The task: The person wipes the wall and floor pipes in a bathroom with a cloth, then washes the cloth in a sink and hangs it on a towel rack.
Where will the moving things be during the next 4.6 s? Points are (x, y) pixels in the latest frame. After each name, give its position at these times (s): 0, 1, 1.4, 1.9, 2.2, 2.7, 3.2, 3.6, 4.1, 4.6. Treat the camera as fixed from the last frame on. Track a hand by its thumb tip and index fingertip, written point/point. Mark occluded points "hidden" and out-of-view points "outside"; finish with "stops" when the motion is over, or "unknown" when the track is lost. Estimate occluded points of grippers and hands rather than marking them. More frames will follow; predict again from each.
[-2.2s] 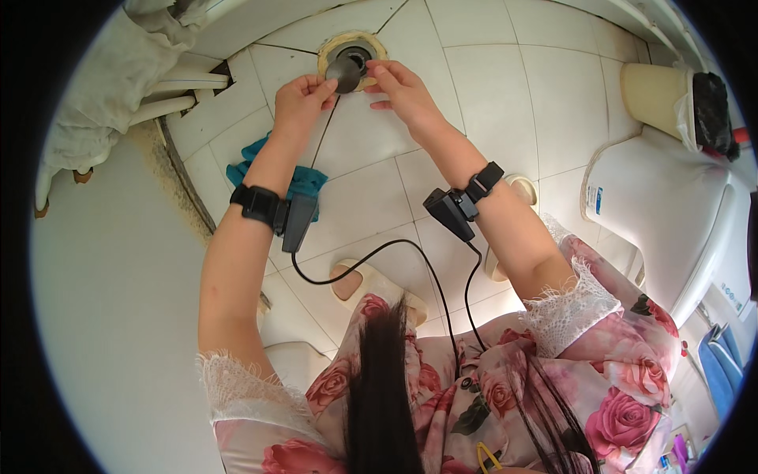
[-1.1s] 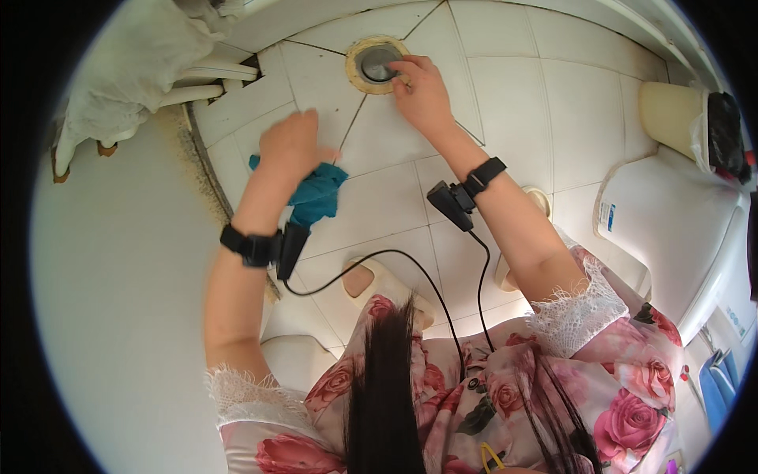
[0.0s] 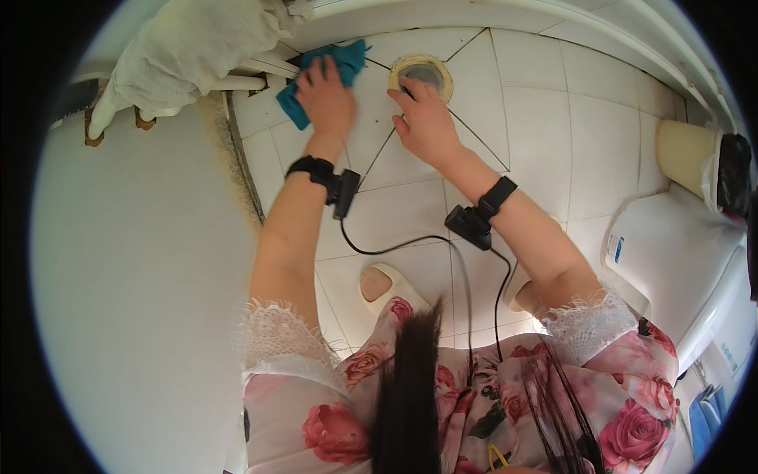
teal cloth: (322, 76) (331, 111) (339, 39) (371, 46) (367, 28) (444, 28) outside (450, 6) (431, 46) (462, 31)
off-white rag: (189, 53) (189, 53) (189, 53) (189, 53) (189, 53) (189, 53) (189, 53) (189, 53) (189, 53) (238, 12)
left hand: (345, 88)/(338, 56) (330, 119)/(319, 102) (349, 47)/(329, 46) (374, 57)/(361, 52) (332, 19)/(327, 17) (431, 31)/(411, 16) (396, 14)/outside (457, 22)/outside outside (249, 61)/(221, 57)
right hand: (399, 114)/(393, 96) (435, 158)/(417, 135) (476, 115)/(466, 108) (453, 84)/(438, 77) (468, 69)/(453, 62) (453, 74)/(439, 72) (452, 68)/(434, 70) (517, 22)/(469, 36) (466, 63)/(452, 47) (454, 81)/(457, 30)

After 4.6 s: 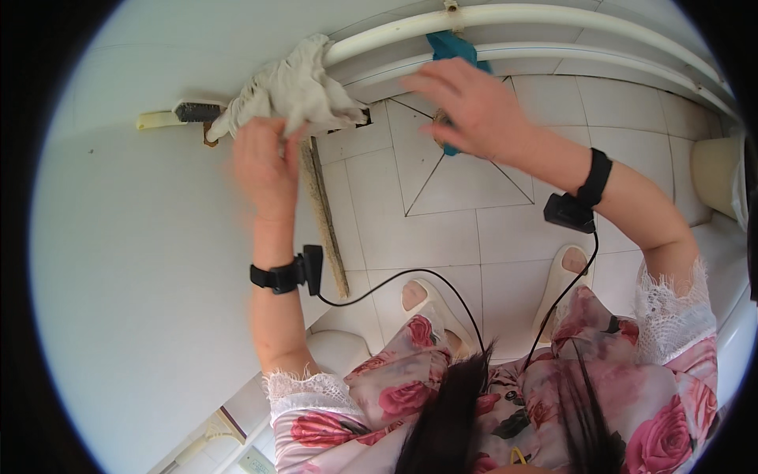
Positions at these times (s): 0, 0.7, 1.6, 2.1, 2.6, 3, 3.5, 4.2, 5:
off-white rag: (290, 97) (410, 190) (400, 192) (413, 180) (439, 156) (481, 142) (481, 143) (541, 99) (452, 128)
left hand: (301, 127)/(284, 125) (408, 220)/(409, 207) (407, 199)/(386, 185) (388, 181)/(383, 173) (392, 147)/(404, 139) (466, 146)/(467, 135) (476, 145)/(473, 131) (501, 116)/(498, 125) (459, 134)/(426, 107)
right hand: (434, 130)/(420, 94) (453, 196)/(442, 193) (428, 195)/(419, 174) (424, 189)/(422, 171) (442, 158)/(430, 145) (499, 159)/(481, 129) (500, 164)/(477, 112) (530, 104)/(536, 88) (460, 130)/(454, 118)

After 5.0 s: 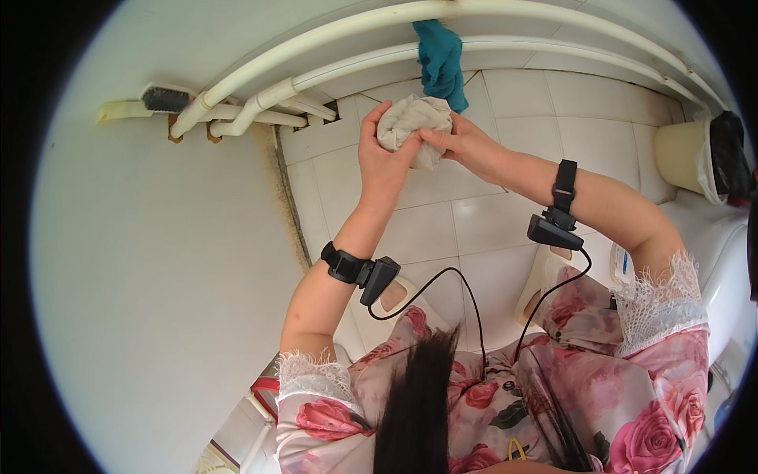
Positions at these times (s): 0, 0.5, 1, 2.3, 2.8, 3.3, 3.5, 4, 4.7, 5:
teal cloth: (441, 62) (441, 62) (441, 62) (441, 62) (436, 101) (409, 102) (389, 95) (419, 84) (363, 111) (306, 89)
off-white rag: (415, 126) (286, 89) (244, 88) (246, 95) stops
left hand: (420, 131)/(390, 105) (294, 109)/(245, 109) (262, 84)/(229, 95) (334, 103)/(311, 95) (447, 113)/(415, 91) (376, 111)/(390, 97) (389, 112)/(399, 97) (390, 81)/(409, 73) (330, 105)/(323, 92) (343, 113)/(279, 78)
right hand: (422, 128)/(416, 115) (295, 63)/(308, 64) (260, 82)/(276, 61) (444, 66)/(410, 49) (415, 65)/(406, 65) (431, 90)/(422, 66) (436, 85)/(419, 62) (432, 82)/(394, 71) (378, 92)/(371, 88) (311, 113)/(302, 79)

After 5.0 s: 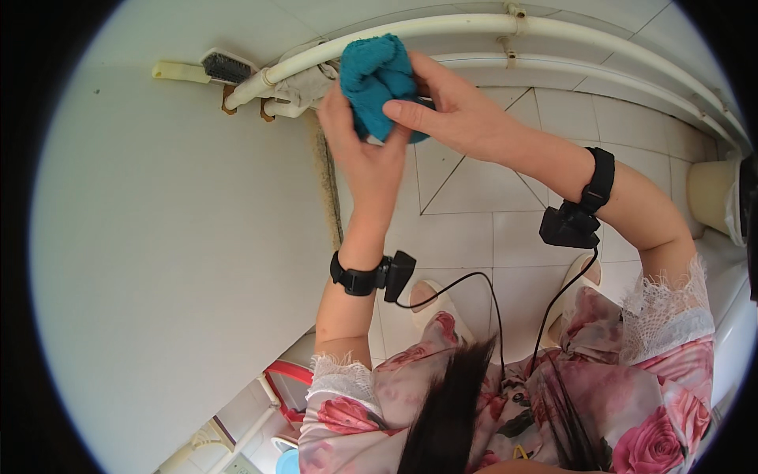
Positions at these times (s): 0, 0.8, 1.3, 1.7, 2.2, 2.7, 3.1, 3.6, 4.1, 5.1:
teal cloth: (379, 85) (253, 115) (261, 93) (261, 96) (328, 114) (307, 130) (338, 131) (410, 82) (399, 79) (483, 125)
left hand: (414, 114)/(356, 70) (254, 118)/(213, 121) (259, 97)/(237, 85) (260, 107)/(242, 97) (326, 116)/(307, 103) (300, 127)/(279, 122) (336, 136)/(326, 119) (424, 87)/(404, 60) (402, 93)/(393, 68) (482, 136)/(487, 112)
right hand: (391, 108)/(378, 75) (448, 69)/(430, 30) (425, 97)/(399, 58) (427, 104)/(394, 71) (380, 65)/(358, 42) (226, 66)/(226, 44) (353, 59)/(335, 42) (519, 133)/(500, 121) (509, 145)/(495, 136) (515, 132)/(499, 126)

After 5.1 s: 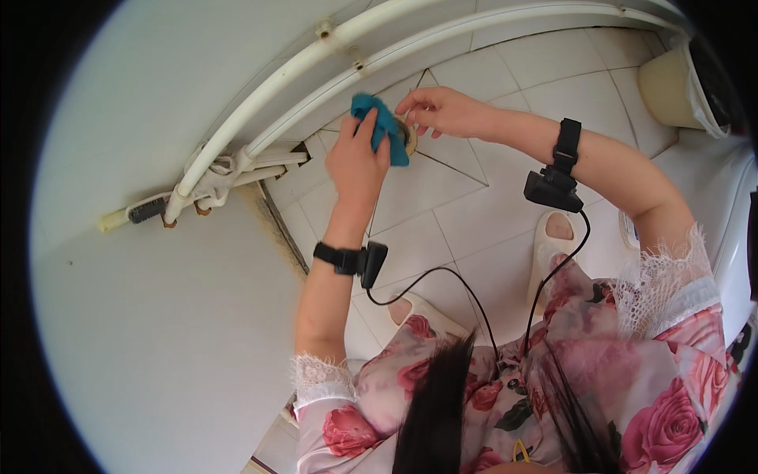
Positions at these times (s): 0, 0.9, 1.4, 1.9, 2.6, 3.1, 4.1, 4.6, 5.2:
teal cloth: (380, 127) (404, 53) outside outside outside outside (258, 73) (591, 8) (496, 9)
left hand: (384, 139)/(376, 114) (423, 95)/(394, 28) (432, 50)/(437, 7) (389, 60)/(393, 31) (307, 79)/(306, 54) (297, 76)/(298, 58) (216, 112)/(203, 93) (375, 90)/(386, 66) (402, 94)/(417, 83)
right hand: (412, 118)/(398, 118) (399, 63)/(383, 20) (507, 14)/(490, 6) outside outside outside (253, 89)/(238, 87) outside (492, 27)/(486, 7)

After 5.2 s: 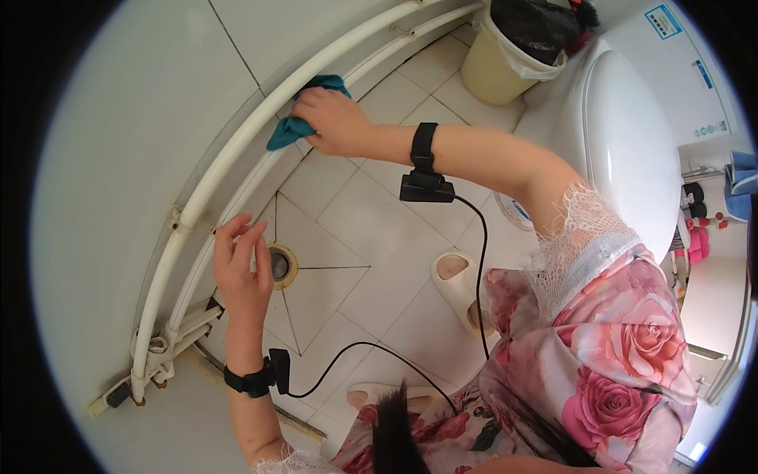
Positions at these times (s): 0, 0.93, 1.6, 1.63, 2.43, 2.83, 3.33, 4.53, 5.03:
teal cloth: (306, 111) (281, 136) (335, 122) (333, 121) (259, 187) (223, 252) (237, 220) (229, 268) (250, 277)
left hand: (255, 239)/(261, 225) (238, 261)/(240, 246) (270, 287)/(273, 281) (270, 289)/(273, 283) (248, 291)/(248, 283) (250, 295)/(250, 285) (250, 240)/(243, 230) (225, 284)/(219, 288) (258, 288)/(241, 274)
right hand: (308, 130)/(297, 115) (271, 157)/(258, 141) (326, 116)/(334, 110) (325, 125)/(331, 115) (249, 180)/(252, 171) (221, 232)/(222, 211) (235, 219)/(231, 198) (224, 288)/(227, 267) (264, 281)/(251, 270)

